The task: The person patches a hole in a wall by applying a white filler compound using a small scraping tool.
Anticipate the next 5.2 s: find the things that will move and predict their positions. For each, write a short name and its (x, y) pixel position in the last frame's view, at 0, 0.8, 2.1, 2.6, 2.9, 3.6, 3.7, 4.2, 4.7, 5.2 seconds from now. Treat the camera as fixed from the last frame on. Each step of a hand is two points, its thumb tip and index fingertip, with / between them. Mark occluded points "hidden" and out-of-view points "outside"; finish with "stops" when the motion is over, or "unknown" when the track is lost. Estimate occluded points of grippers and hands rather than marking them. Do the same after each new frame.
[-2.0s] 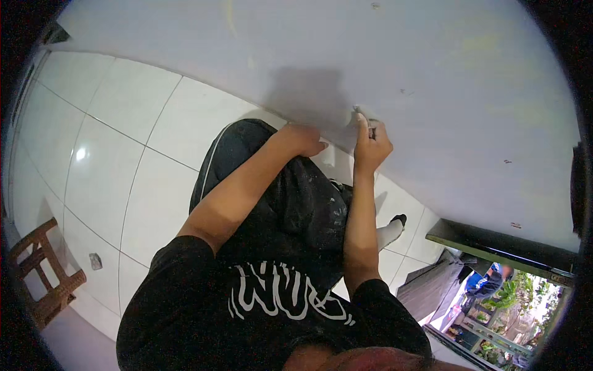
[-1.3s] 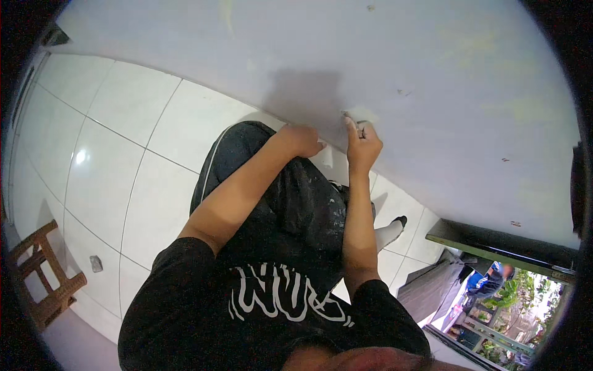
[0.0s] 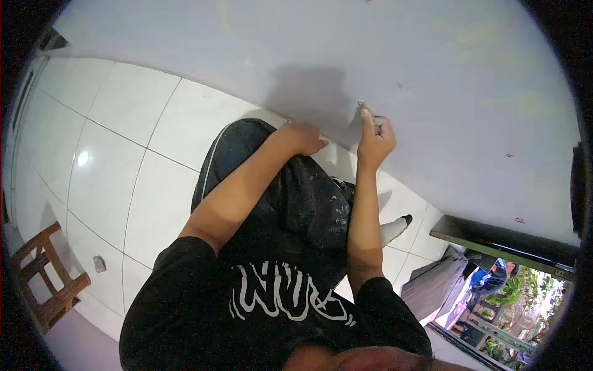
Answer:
small gray scraping tool: (367, 112) (363, 114) (370, 116) (372, 116) (374, 116) (371, 113) (373, 115) (379, 118) (371, 113) (381, 122)
right hand: (364, 112)/(366, 127) (358, 114)/(363, 129) (367, 114)/(371, 131) (370, 114)/(371, 130) (372, 114)/(375, 134) (368, 112)/(370, 130) (371, 114)/(372, 131) (375, 117)/(379, 131) (366, 109)/(373, 123) (375, 119)/(382, 133)

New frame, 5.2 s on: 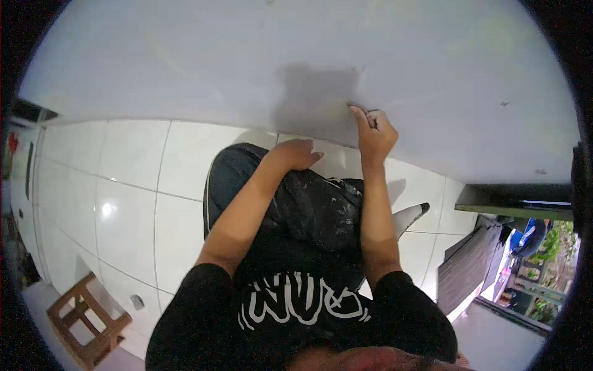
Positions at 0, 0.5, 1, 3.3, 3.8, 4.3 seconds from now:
small gray scraping tool: (361, 110) (353, 111) (351, 115) (357, 111) (346, 112) (345, 118)
right hand: (354, 109)/(367, 122) (346, 110)/(358, 125) (349, 112)/(360, 123) (355, 109)/(363, 121) (346, 113)/(352, 118) (345, 114)/(355, 126)

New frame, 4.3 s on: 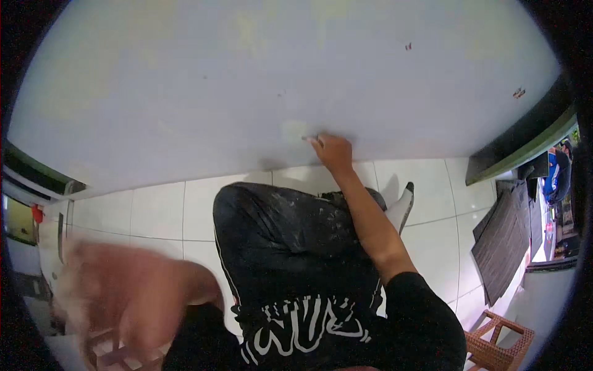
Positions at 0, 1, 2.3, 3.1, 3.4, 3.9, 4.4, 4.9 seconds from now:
left hand: (112, 323)/(78, 319) (317, 184)/(306, 183) (317, 186)/(305, 185) outside/(103, 363) unknown

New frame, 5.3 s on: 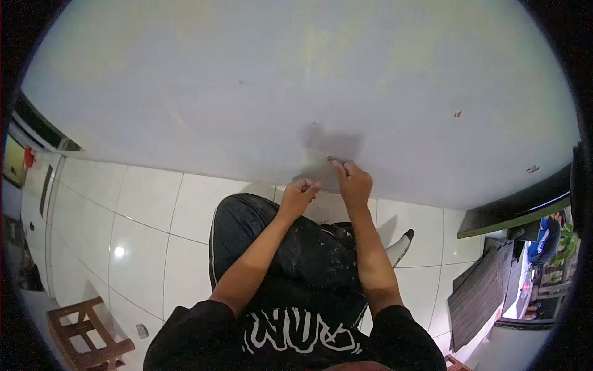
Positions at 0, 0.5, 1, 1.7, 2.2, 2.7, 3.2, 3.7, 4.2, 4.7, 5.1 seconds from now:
small gray scraping tool: (337, 161) (314, 169) (294, 170) (303, 165) (300, 150) (300, 160) (301, 151) (284, 145) (291, 146) (296, 153) (296, 145)
left hand: (317, 185)/(314, 191) (313, 180)/(318, 187) (290, 168)/(297, 175) (299, 159)/(301, 177) (294, 154)/(295, 175) (298, 155)/(298, 176) (300, 153)/(291, 168) (283, 144)/(278, 159) (290, 146)/(282, 157) (298, 153)/(286, 166) (297, 149)/(288, 162)
right hand: (332, 163)/(342, 174) (314, 172)/(321, 178) (317, 175)/(318, 179) (312, 178)/(321, 189) (308, 186)/(316, 192) (308, 183)/(315, 187) (308, 182)/(316, 188) (306, 182)/(318, 193) (304, 185)/(318, 198) (305, 186)/(316, 195) (304, 189)/(316, 194)

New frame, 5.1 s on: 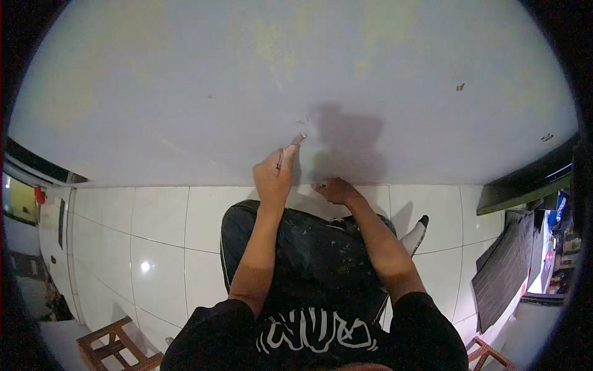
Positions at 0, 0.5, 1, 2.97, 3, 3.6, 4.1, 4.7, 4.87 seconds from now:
small gray scraping tool: (294, 144) (295, 154) (301, 144) (303, 144) (303, 142) (310, 150) (312, 148) (309, 144) (313, 154)
left hand: (296, 148)/(289, 162) (296, 151)/(289, 163) (301, 147)/(292, 159) (305, 149)/(290, 166) (304, 146)/(290, 163) (308, 150)/(297, 165) (310, 151)/(299, 164) (310, 146)/(299, 161) (312, 153)/(299, 167)
right hand: (313, 185)/(327, 188) (312, 186)/(326, 187) (313, 186)/(327, 190) (313, 192)/(330, 196) (314, 193)/(330, 198) (314, 192)/(328, 196) (314, 195)/(327, 199) (314, 193)/(331, 200) (314, 192)/(332, 200)

